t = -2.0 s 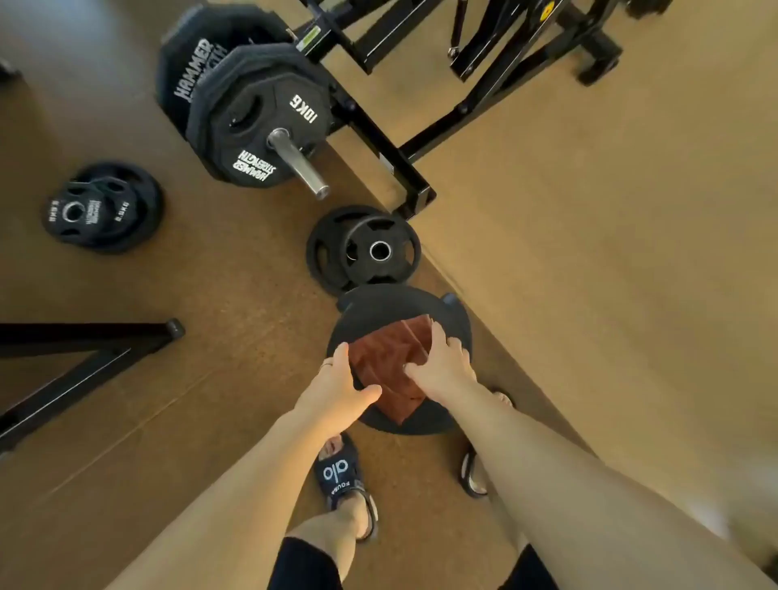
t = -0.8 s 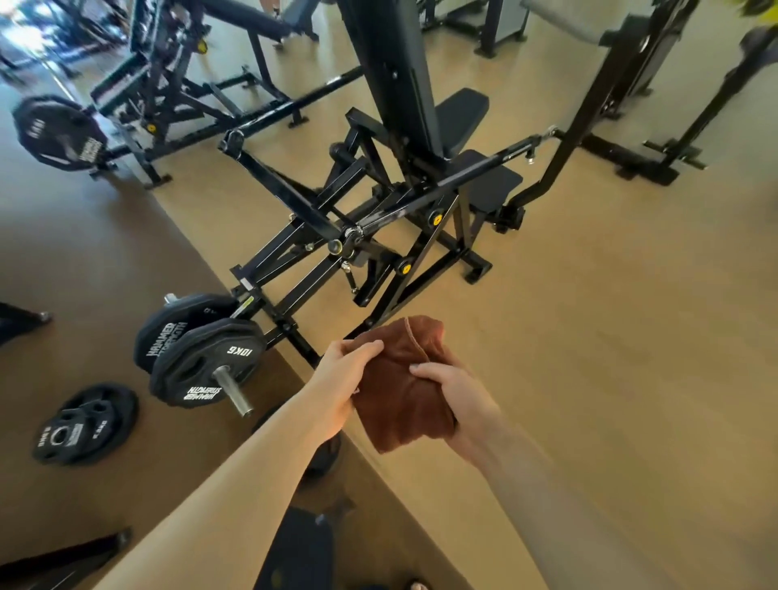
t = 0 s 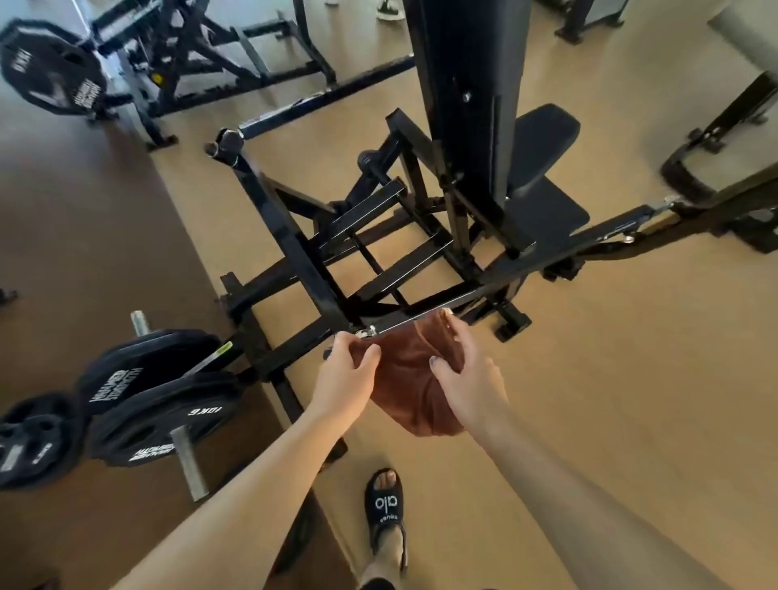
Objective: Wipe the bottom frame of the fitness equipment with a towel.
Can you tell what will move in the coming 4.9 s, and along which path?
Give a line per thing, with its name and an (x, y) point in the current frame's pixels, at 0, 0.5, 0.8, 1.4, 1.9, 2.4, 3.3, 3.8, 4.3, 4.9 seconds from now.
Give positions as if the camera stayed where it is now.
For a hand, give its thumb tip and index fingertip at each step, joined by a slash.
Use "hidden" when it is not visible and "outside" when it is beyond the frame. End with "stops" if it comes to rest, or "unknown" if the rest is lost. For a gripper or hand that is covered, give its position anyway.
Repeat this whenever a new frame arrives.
brown towel: (411, 371) (387, 318) (391, 325) (384, 321) (397, 313) (454, 294) (409, 308) (523, 266) (537, 256) (545, 253)
left hand: (375, 341)/(367, 339) (359, 302)/(368, 319) (340, 296)/(360, 318) (337, 297)/(355, 317) (344, 295)/(358, 317) (345, 294)/(352, 318) (351, 291)/(358, 316) (453, 259)/(452, 282) (449, 263)/(452, 284) (446, 263)/(450, 284)
right hand: (432, 348)/(448, 308) (388, 312)/(389, 295) (388, 308)/(392, 310) (387, 299)/(390, 312) (407, 285)/(411, 307) (459, 263)/(464, 282) (414, 284)/(423, 302) (533, 245)/(535, 255) (545, 228)/(546, 248) (553, 226)/(558, 244)

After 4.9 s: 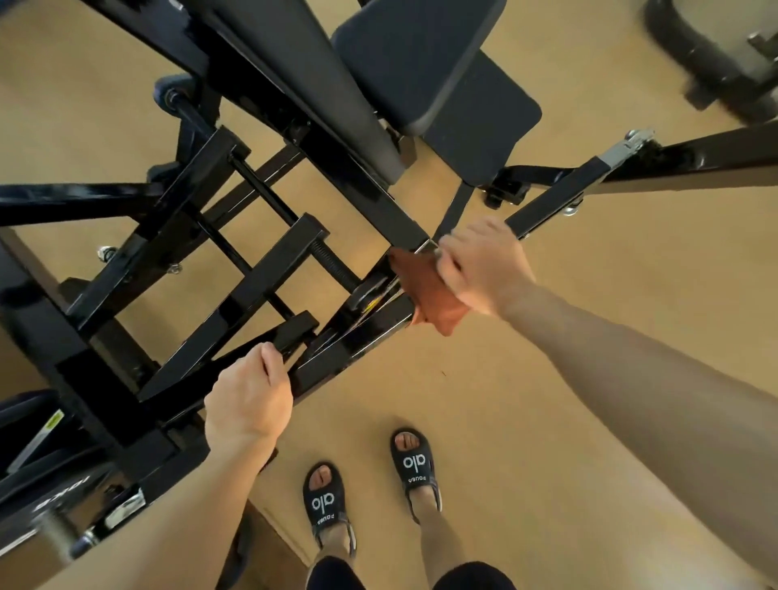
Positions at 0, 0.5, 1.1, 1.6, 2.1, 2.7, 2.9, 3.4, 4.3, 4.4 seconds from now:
brown towel: (429, 287) (342, 345) (503, 225) (466, 250) (557, 181) (510, 221) (554, 179) (488, 234) (500, 223) (449, 261)
left hand: (264, 343)/(278, 373) (263, 342)/(276, 377) (428, 266)/(412, 294) (418, 266)/(406, 299) (419, 267)/(408, 299) (411, 272)/(404, 299) (411, 263)/(405, 296) (412, 277)/(404, 291) (329, 299)/(337, 323) (329, 298)/(336, 325)
right hand: (436, 242)/(451, 263) (350, 312)/(365, 324) (526, 176)/(528, 209) (498, 213)/(485, 222) (536, 178)/(575, 164) (468, 226)/(495, 205) (547, 175)/(564, 159) (461, 231)/(471, 220) (475, 223)/(482, 227) (424, 263)/(432, 259)

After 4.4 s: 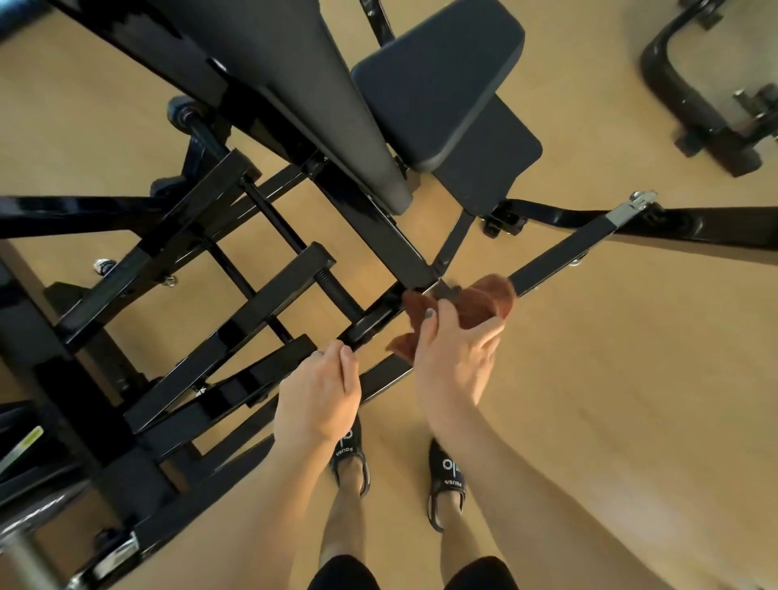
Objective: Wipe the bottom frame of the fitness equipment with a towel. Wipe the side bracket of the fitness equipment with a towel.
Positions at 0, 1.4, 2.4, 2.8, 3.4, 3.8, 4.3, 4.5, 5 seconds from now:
brown towel: (459, 309) (348, 230) (397, 279) (355, 231) (367, 243) (449, 253) (773, 373) outside outside
left hand: (341, 342)/(344, 365) (336, 348)/(339, 358) (340, 350)/(340, 360) (341, 353)/(340, 361) (341, 353)/(342, 365) (355, 350)/(343, 356) outside outside outside
right hand: (436, 311)/(443, 305) (359, 246)/(350, 201) (401, 285)/(397, 263) (356, 229)/(353, 204) (372, 236)/(366, 215) (456, 233)/(463, 222) outside/(730, 345) outside outside

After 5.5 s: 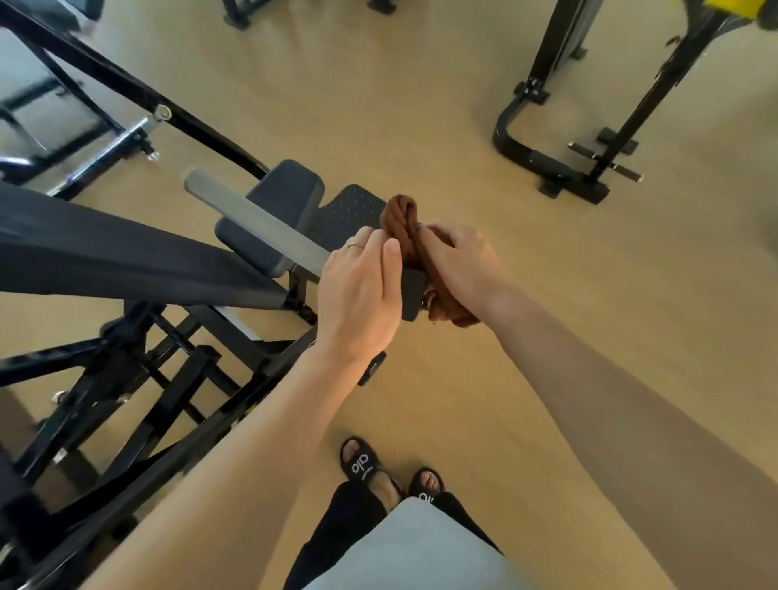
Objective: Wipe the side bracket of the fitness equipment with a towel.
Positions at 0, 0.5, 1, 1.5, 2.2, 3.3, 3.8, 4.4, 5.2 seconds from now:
brown towel: (416, 249) (427, 271) (406, 262) (410, 265) (404, 266) (406, 264) (407, 268) (412, 265) (405, 250)
left hand: (385, 243)/(389, 264) (386, 229)/(397, 248) (360, 225)/(378, 238) (361, 220)/(377, 239) (358, 224)/(378, 234) (358, 223)/(373, 227) (357, 224)/(373, 230) (370, 223)/(385, 230) (378, 215)/(392, 236)
right hand: (414, 222)/(407, 247) (397, 234)/(399, 250) (398, 239)/(403, 251) (400, 241)/(403, 255) (397, 241)/(402, 252) (397, 239)/(402, 251) (404, 243)/(404, 249) (420, 249)/(421, 251) (402, 237)/(403, 244)

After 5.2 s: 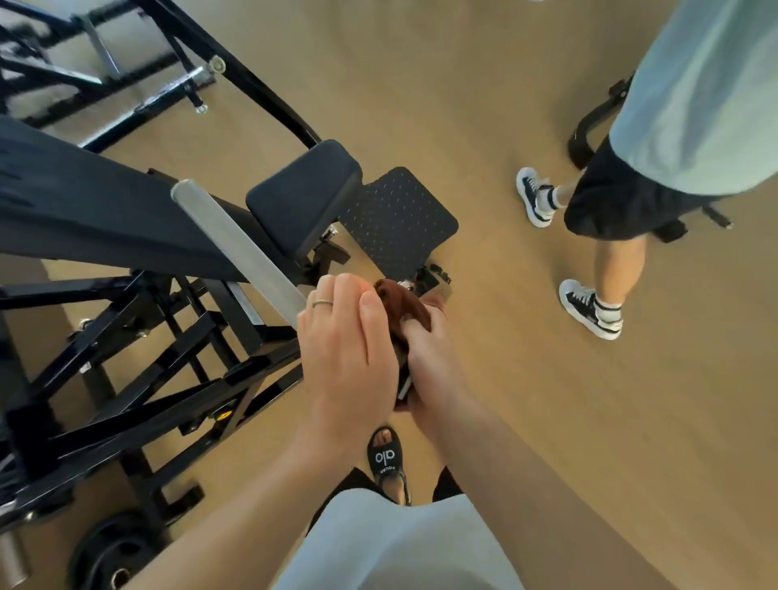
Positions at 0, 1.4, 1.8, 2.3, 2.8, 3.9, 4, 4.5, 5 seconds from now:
brown towel: (400, 309) (395, 302) (387, 300) (410, 284) (428, 286) (422, 287) (425, 286) (429, 282) (437, 281)
left hand: (361, 292)/(378, 308) (352, 296)/(364, 309) (360, 289)/(367, 304) (420, 319)/(396, 299) (428, 294)/(416, 297) (425, 293)/(417, 300) (423, 300)/(414, 301) (418, 274)/(403, 274) (416, 280)/(413, 290)
right hand: (397, 298)/(403, 298) (400, 289)/(398, 298) (390, 297)/(376, 303) (401, 299)/(395, 295) (430, 284)/(423, 284) (424, 282)/(421, 285) (425, 281)/(425, 284) (423, 282)/(420, 287) (435, 283)/(433, 280)

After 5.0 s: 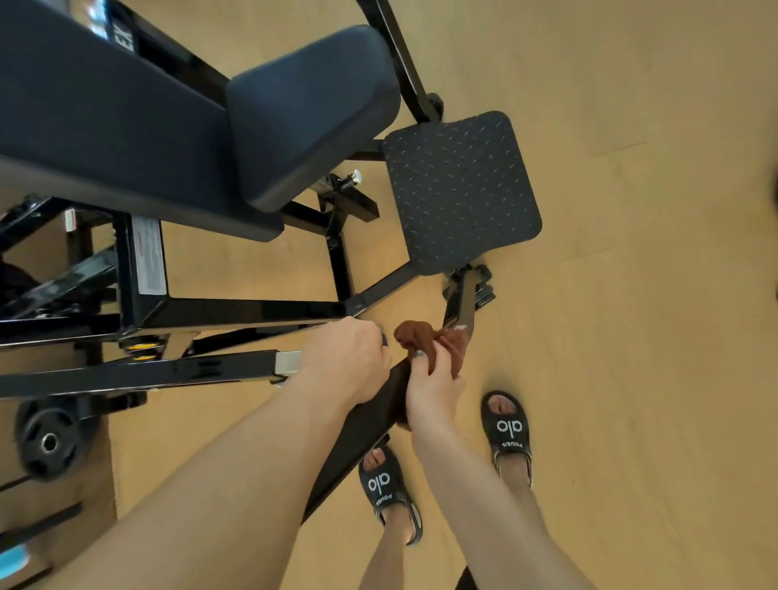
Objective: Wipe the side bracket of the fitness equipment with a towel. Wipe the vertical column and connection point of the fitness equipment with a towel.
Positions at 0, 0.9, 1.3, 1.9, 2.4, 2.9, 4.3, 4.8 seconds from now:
brown towel: (430, 343) (434, 336) (418, 356) (424, 334) (438, 320) (452, 286) (463, 294) (475, 283)
left hand: (384, 341)/(374, 353) (386, 337)/(376, 346) (390, 335)/(377, 347) (384, 336)/(375, 356) (421, 378)/(404, 354) (454, 329)/(442, 333) (471, 309)/(453, 318) (473, 317)/(457, 318)
right hand: (424, 347)/(429, 336) (432, 339)/(439, 328) (404, 360)/(411, 344) (418, 337)/(416, 325) (442, 318)/(440, 317) (454, 287)/(451, 286) (463, 295)/(460, 295) (467, 290)/(472, 281)

